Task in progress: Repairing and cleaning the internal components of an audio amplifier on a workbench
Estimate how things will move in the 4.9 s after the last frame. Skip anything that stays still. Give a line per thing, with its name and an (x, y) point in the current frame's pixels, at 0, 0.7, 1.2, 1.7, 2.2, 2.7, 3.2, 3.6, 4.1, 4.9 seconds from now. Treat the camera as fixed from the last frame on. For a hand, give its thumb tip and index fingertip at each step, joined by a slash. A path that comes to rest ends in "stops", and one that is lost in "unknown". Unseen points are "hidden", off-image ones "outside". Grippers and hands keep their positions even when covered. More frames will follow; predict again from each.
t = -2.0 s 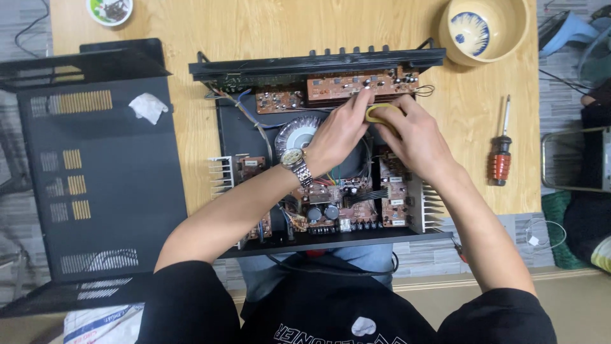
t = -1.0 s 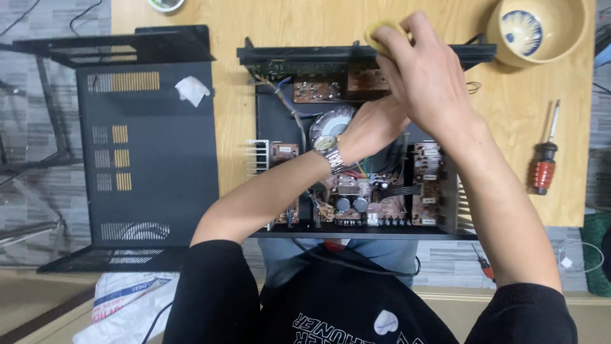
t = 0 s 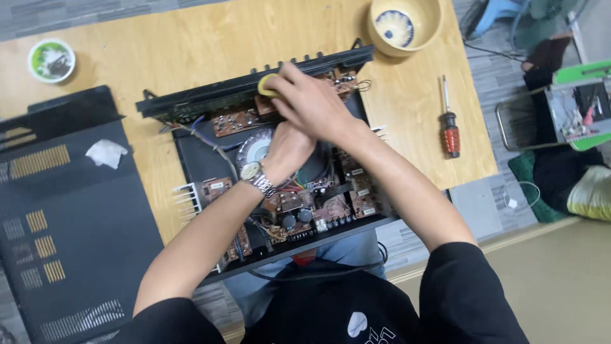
round yellow tin: (269, 85) (316, 86) (349, 87) (335, 110) (335, 113) (334, 112) (331, 116) (335, 112) (338, 109) (334, 116)
left hand: (307, 129)/(312, 131) (321, 132)/(328, 122) (325, 128)/(328, 119) (324, 126)/(322, 125) (321, 127)/(323, 109) (318, 129)/(320, 107) (317, 129)/(318, 106) (316, 127)/(320, 108) (319, 125)/(324, 115) (319, 127)/(323, 117)

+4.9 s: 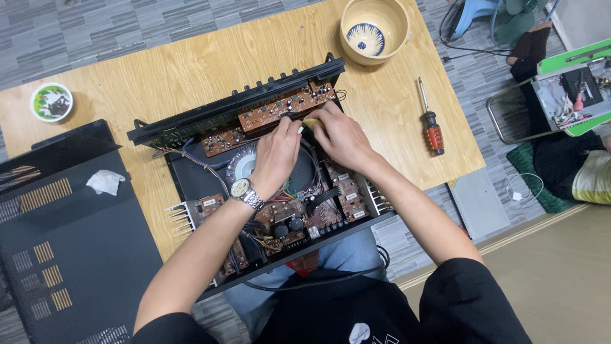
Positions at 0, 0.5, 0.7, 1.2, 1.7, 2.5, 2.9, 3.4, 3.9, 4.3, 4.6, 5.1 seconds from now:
left hand: (299, 136)/(302, 125) (303, 135)/(303, 125) (301, 135)/(303, 122) (305, 136)/(302, 125) (303, 136)/(298, 134) stops

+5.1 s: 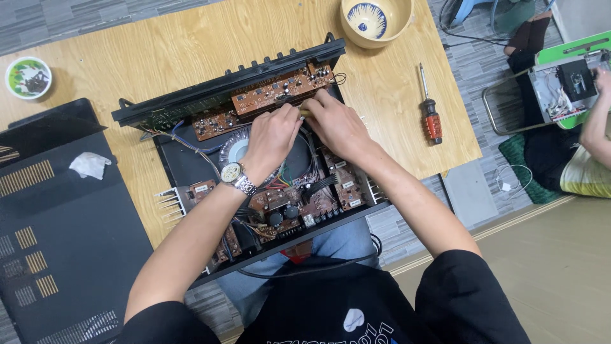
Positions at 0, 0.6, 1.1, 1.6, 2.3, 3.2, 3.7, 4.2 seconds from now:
round yellow tin: (306, 112) (305, 110) (309, 103) (312, 113) (312, 114) (404, 102) stops
grey cable with white connector: (310, 145) (310, 146) (306, 140) (306, 146) (307, 144) (308, 132) (306, 139) (313, 154)
left hand: (300, 123)/(296, 123) (300, 122)/(295, 121) (299, 121)/(294, 120) (299, 123)/(296, 121) (298, 123)/(291, 120) (270, 115)/(277, 119) (277, 107)/(277, 118) (275, 118)/(272, 115)
right hand: (309, 121)/(309, 112) (307, 122)/(304, 109) (309, 115)/(306, 104) (310, 121)/(306, 110) (309, 120)/(305, 110) (339, 115)/(338, 106) (298, 114)/(300, 110) (289, 112)/(288, 118)

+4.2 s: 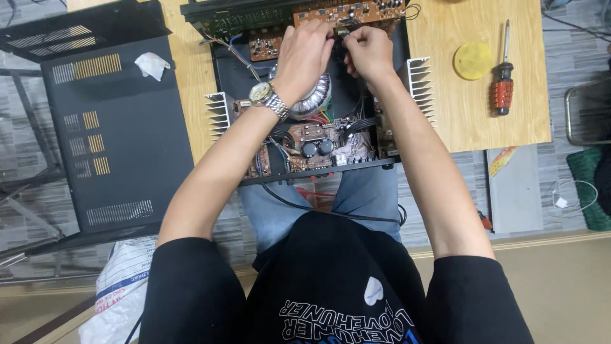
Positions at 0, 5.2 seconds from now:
left hand: (331, 41)/(329, 37) (293, 34)/(292, 32)
right hand: (347, 40)/(345, 46) (332, 32)/(337, 39)

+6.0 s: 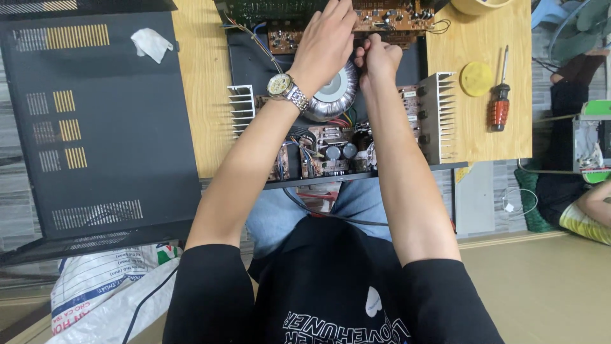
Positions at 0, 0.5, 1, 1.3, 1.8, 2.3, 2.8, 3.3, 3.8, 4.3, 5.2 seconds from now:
red and black screwdriver: (501, 93) (501, 93) (501, 93) (501, 93) (501, 93) (501, 93) (501, 93) (507, 97) (512, 94) (516, 92) (522, 89)
left hand: (348, 35)/(349, 30) (351, 35)/(354, 30) (358, 44)/(369, 33) (379, 62)/(376, 37) (392, 59)/(383, 42) (362, 128)/(362, 104) (324, 171)/(320, 150) (339, 152)/(342, 132) (436, 38)/(450, 10) (435, 17)/(439, 26) (294, 142)/(287, 127)
right hand: (370, 35)/(370, 46) (370, 38)/(372, 47) (491, 101)/(486, 118) (510, 166)/(504, 171) (430, 184)/(429, 182) (399, 174)/(399, 176) (529, 147)/(542, 150) (502, 114)/(526, 108) (512, 110)/(526, 107) (514, 109)/(529, 107) (433, 37)/(439, 29)

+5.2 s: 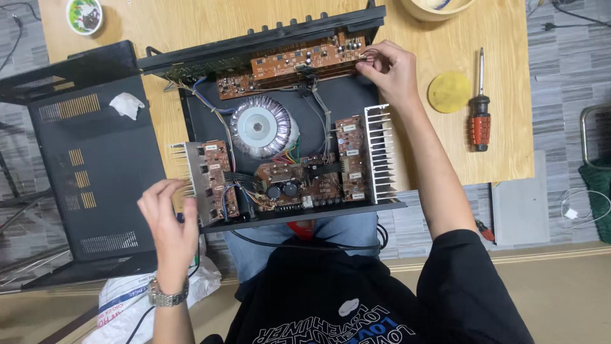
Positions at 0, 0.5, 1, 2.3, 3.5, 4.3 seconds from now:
red and black screwdriver: (480, 106) (480, 106) (480, 106) (469, 113) (470, 115) (395, 167)
left hand: (187, 199)/(184, 184) (203, 191)/(196, 177) (203, 193)/(195, 178) (193, 200)/(182, 188) (190, 207)/(177, 187) (189, 204)/(167, 186)
right hand: (357, 63)/(361, 54) (356, 62)/(357, 55) (358, 60)/(358, 53) (454, 135)/(471, 112) (454, 137)/(469, 118) (376, 193)/(392, 161)

